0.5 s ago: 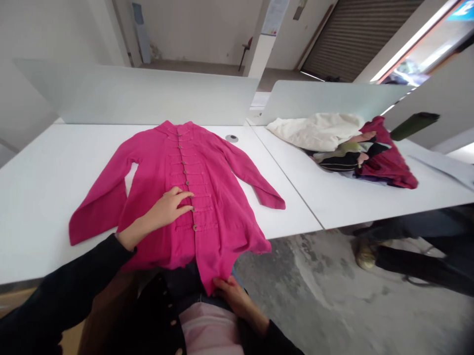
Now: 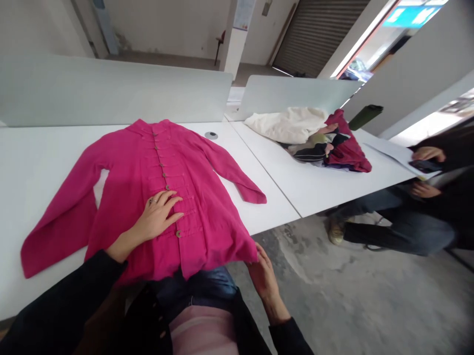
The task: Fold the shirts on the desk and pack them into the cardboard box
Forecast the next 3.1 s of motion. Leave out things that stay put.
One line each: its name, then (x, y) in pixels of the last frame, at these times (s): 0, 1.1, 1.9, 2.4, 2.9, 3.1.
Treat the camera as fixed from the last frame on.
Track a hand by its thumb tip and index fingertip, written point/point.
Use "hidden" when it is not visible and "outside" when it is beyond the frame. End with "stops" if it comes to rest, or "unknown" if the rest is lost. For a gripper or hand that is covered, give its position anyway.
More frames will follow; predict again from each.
bright pink buttoned shirt: (169, 189) (169, 190) (171, 189) (171, 193) (170, 200) (175, 193)
left hand: (182, 212)/(181, 201) (181, 214)/(181, 202) (181, 213)/(181, 201) (179, 215)/(181, 202) (188, 137)/(189, 137) (189, 130)/(191, 130)
right hand: (255, 251)/(253, 244) (258, 243)/(256, 247) (256, 190)/(244, 176) (285, 137)/(282, 136) (266, 145)/(265, 144) (261, 148)/(261, 148)

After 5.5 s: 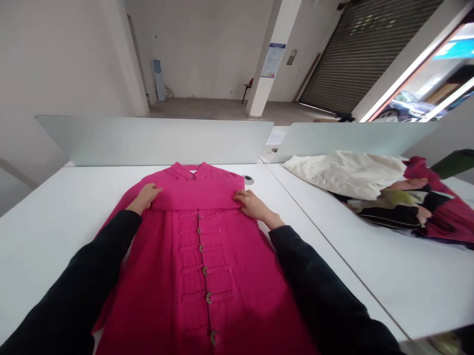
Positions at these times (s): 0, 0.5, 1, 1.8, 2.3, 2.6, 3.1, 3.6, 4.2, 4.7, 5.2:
bright pink buttoned shirt: (202, 254) (203, 259) (205, 259) (212, 245) (202, 259) (202, 258) (201, 260) (205, 261) (206, 260) (206, 257) (205, 248)
right hand: (245, 206)/(232, 200) (239, 203)/(237, 205) (232, 204)/(232, 207) (245, 206)/(241, 208) (247, 209)/(242, 210) (249, 203)/(241, 195) (198, 230)/(193, 232) (236, 178)/(218, 184) (219, 207)/(218, 196) (237, 174)/(235, 173) (239, 184)/(234, 176)

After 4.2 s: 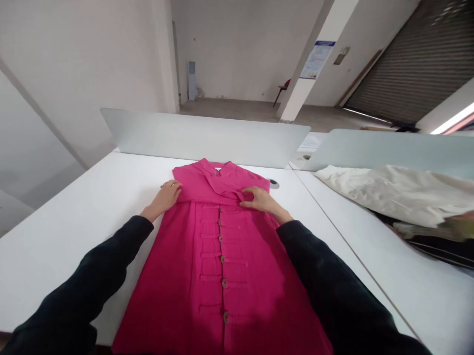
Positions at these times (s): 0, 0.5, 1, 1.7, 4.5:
bright pink buttoned shirt: (221, 251) (221, 250) (221, 241) (223, 252) (225, 296)
left hand: (180, 190)/(183, 187) (181, 194)/(184, 188) (191, 180)/(191, 176) (172, 240)/(177, 228) outside
right hand: (241, 203)/(241, 193) (263, 175)/(261, 173) (263, 185)/(259, 176) (273, 268)/(262, 252) outside

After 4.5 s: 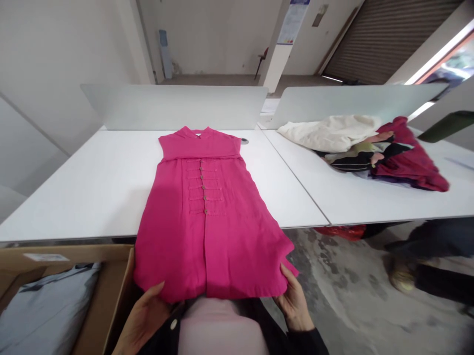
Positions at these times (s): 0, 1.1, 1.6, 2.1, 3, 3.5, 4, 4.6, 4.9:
bright pink buttoned shirt: (206, 205) (206, 209) (206, 205) (203, 178) (204, 161) (204, 160) (201, 156) (208, 186) (208, 185)
left hand: (170, 282)/(173, 267) (165, 291)/(150, 286) (165, 260)/(151, 253) (154, 190)/(157, 183) (174, 122)/(174, 119) (176, 126)/(175, 126) (169, 147)/(162, 150) (165, 187)/(158, 177) (186, 181)/(183, 169)

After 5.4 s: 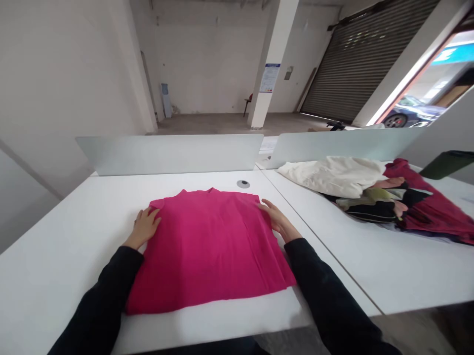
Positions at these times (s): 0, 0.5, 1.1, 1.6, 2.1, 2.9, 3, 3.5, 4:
bright pink buttoned shirt: (209, 248) (208, 247) (206, 249) (207, 246) (207, 239) stops
left hand: (159, 217)/(159, 211) (161, 210)/(158, 202) (157, 209)/(145, 199) (164, 223)/(161, 225) (162, 222)/(158, 226) (167, 225)/(162, 222) stops
right hand: (256, 205)/(258, 198) (246, 203)/(250, 193) (260, 199)/(258, 200) (251, 213)/(250, 213) unknown

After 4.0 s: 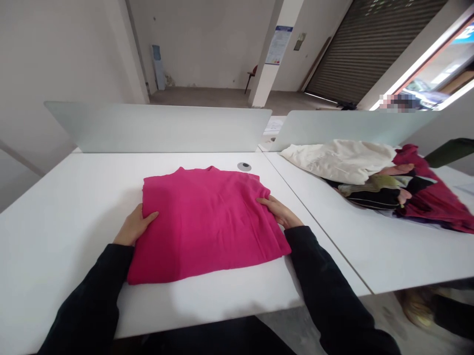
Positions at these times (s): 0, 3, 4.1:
bright pink buttoned shirt: (206, 223) (168, 235) (173, 224)
right hand: (255, 200)/(254, 196) (166, 214)/(160, 210) (217, 265)/(219, 250)

